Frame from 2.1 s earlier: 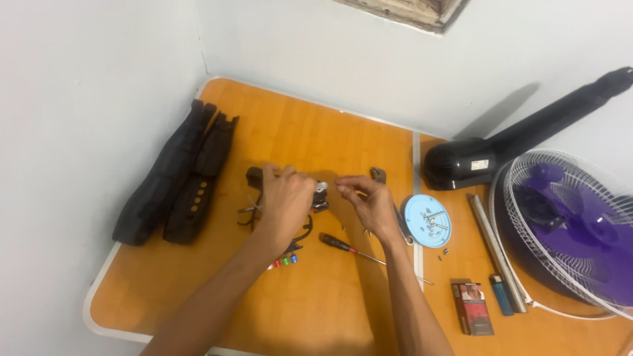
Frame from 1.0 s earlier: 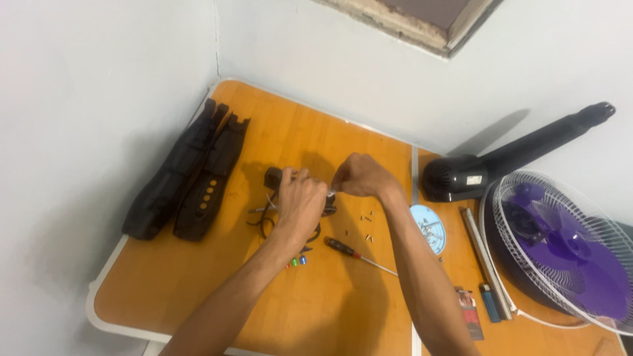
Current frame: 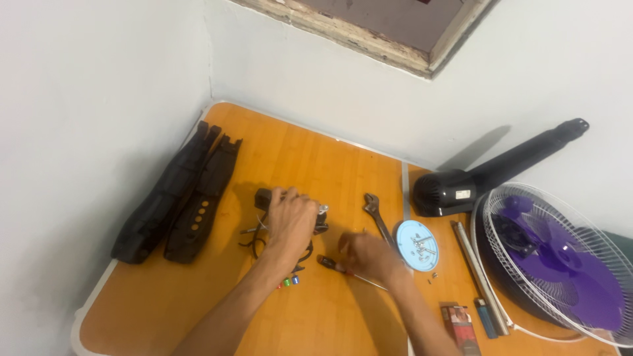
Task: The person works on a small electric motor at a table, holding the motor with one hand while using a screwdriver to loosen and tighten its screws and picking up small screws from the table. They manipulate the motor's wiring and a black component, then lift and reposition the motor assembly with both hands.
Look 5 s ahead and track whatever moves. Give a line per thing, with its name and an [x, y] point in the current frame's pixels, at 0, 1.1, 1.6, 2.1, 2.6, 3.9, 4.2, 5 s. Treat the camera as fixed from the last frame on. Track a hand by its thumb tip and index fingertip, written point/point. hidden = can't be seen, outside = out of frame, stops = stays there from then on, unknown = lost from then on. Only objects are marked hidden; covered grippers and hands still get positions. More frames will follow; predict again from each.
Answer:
black and red screwdriver: [348, 272] [386, 160] [378, 161] [357, 152] [360, 157] [357, 162] [377, 173] [358, 164]
left hand: [304, 214]/[307, 215] [309, 209]/[317, 206] [308, 212]/[316, 211] [310, 214]/[317, 211] [306, 220]/[311, 214] [304, 218]/[307, 217] stops
right hand: [341, 266]/[345, 252] [384, 155]/[421, 132] [376, 155]/[411, 128] [365, 139]/[373, 110] [353, 137]/[380, 116] [354, 147]/[374, 130] [373, 149]/[387, 137] [354, 146]/[370, 134]

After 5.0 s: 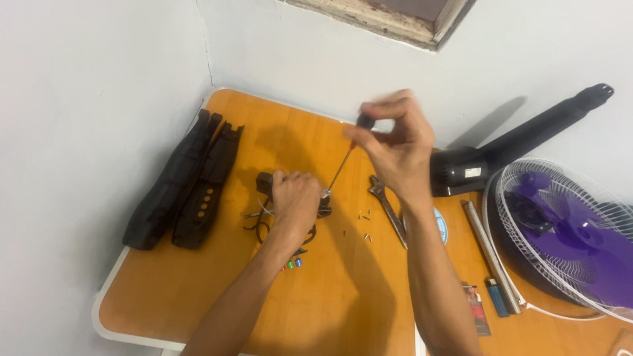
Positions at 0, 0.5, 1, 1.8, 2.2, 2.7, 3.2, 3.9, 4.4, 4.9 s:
small electric fan motor with wiring: [308, 201] [308, 202] [307, 201] [307, 200] [303, 205] [303, 205] [303, 205] [305, 205] [319, 191] [296, 199]
black and red screwdriver: [354, 144] [353, 139] [351, 139] [354, 137] [360, 139] [311, 167] [307, 179] [300, 195] stops
left hand: [310, 202]/[312, 201] [310, 199]/[312, 199] [309, 198]/[311, 200] [314, 197]/[318, 196] [310, 183]/[316, 182] [289, 171]/[280, 155] [273, 165]/[275, 155] [295, 222]/[292, 199] [313, 215]/[311, 176] [293, 214]/[287, 173]
right hand: [351, 126]/[367, 113] [350, 126]/[372, 105] [355, 135]/[371, 112] [349, 121]/[374, 101] [342, 160]/[335, 149] [336, 176]/[332, 170] [331, 187]/[327, 178] [317, 220]/[315, 204] [339, 203]/[337, 180] [313, 227]/[327, 179]

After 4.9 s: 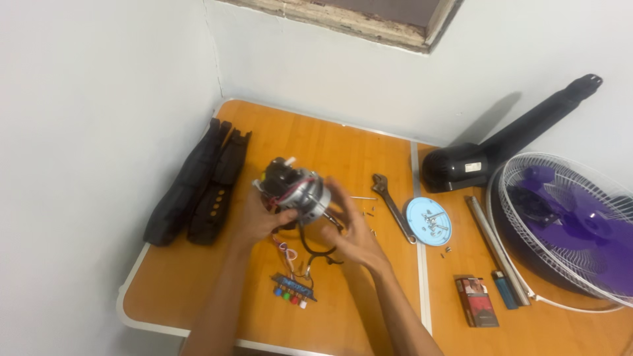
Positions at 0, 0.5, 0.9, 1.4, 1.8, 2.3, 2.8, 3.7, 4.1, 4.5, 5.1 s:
small electric fan motor with wiring: [300, 192] [308, 187] [333, 182] [338, 187] [346, 178] [342, 185] [343, 185] [353, 188] [345, 191] [342, 191] [331, 206]
left hand: [300, 211]/[293, 174] [309, 203]/[307, 183] [307, 222]/[312, 203] [302, 211]/[322, 224] [312, 221]/[315, 211] [313, 228]/[311, 202] [308, 225]/[307, 204] [314, 220]/[309, 199] [313, 228]/[306, 205] [310, 224]/[304, 205] [297, 199]/[307, 199]
right hand: [319, 223]/[330, 178] [312, 217]/[322, 176] [338, 205]/[339, 185] [344, 218]/[352, 181] [353, 198]/[351, 193] [351, 200]/[339, 200] [355, 196]/[344, 203] [359, 202]/[350, 206] [350, 209]/[345, 215] [344, 211]/[344, 214] [351, 217]/[324, 211]

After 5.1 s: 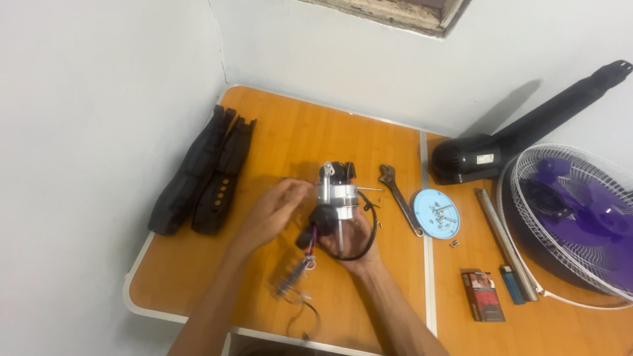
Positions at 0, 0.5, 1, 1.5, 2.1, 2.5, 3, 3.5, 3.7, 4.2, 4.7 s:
small electric fan motor with wiring: [336, 197] [323, 201] [320, 205] [328, 216] stops
black and red screwdriver: [364, 189] [364, 189] [364, 189] [364, 189] [309, 133] [432, 113] [395, 134] [384, 136] [384, 136] [382, 134] [375, 141]
left hand: [302, 190]/[312, 189] [312, 217]/[317, 197] [315, 222]/[316, 202] [321, 238]/[326, 209] [301, 178]/[306, 176] [359, 189]/[364, 179] [352, 193]/[357, 186] [346, 196]/[351, 190] stops
right hand: [357, 208]/[329, 202] [330, 215]/[306, 217] [315, 226]/[313, 235] [363, 188]/[360, 184] [312, 142]/[308, 131] [452, 87]/[494, 65] [392, 114]/[415, 90] [377, 120]/[399, 93] [377, 118]/[399, 91] [372, 119]/[395, 89] [370, 132]/[377, 103]

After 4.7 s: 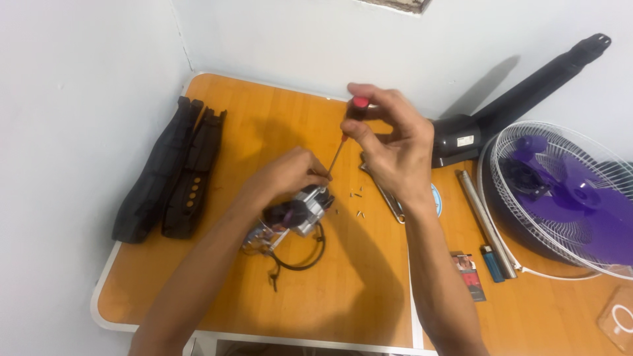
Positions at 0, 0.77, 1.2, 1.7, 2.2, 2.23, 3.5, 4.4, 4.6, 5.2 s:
small electric fan motor with wiring: [307, 211] [305, 216] [305, 216] [304, 215] [304, 214] [304, 215] [304, 216] [297, 223] [302, 220] [304, 217]
black and red screwdriver: [345, 137] [350, 136] [349, 139] [352, 133] [346, 132] [345, 133] [355, 171] [314, 210] [329, 207] [333, 202]
left hand: [324, 184]/[328, 178] [313, 207]/[313, 187] [317, 202]/[317, 188] [317, 186]/[319, 181] [318, 186]/[317, 179] [318, 187]/[318, 179] [322, 182]/[323, 172] [263, 174]/[266, 182] [254, 191]/[260, 189] [259, 175]/[264, 169]
right hand: [344, 122]/[350, 90] [358, 119]/[363, 92] [348, 135]/[358, 97] [354, 117]/[355, 88] [346, 122]/[351, 85] [346, 120]/[351, 85] [341, 172]/[345, 166] [288, 233]/[298, 206] [316, 224]/[307, 198] [327, 213]/[310, 198]

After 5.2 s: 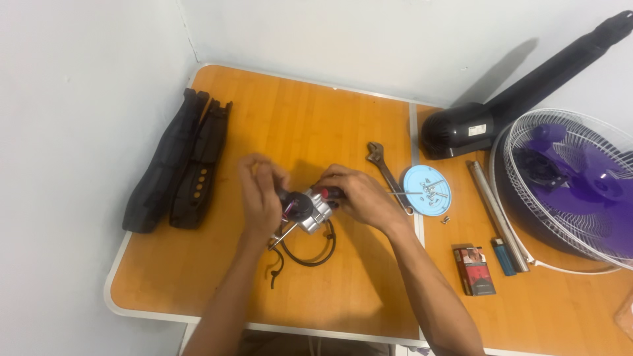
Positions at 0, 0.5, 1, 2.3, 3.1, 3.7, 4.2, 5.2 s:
black and red screwdriver: [338, 194] [344, 193] [360, 188] [355, 194] [363, 187] [356, 190] [356, 190] [411, 155]
left hand: [265, 166]/[269, 160] [308, 145]/[311, 144] [314, 161]/[314, 160] [314, 159]/[313, 159] [338, 173]/[337, 170] [335, 197]/[328, 199] [331, 198]/[330, 206] [339, 198]/[341, 191]
right hand: [333, 204]/[316, 189] [330, 209]/[326, 189] [341, 203]/[341, 181] [351, 195]/[339, 184] [345, 195]/[346, 190] [337, 196]/[343, 194] [340, 197]/[343, 195] [423, 143]/[461, 125]

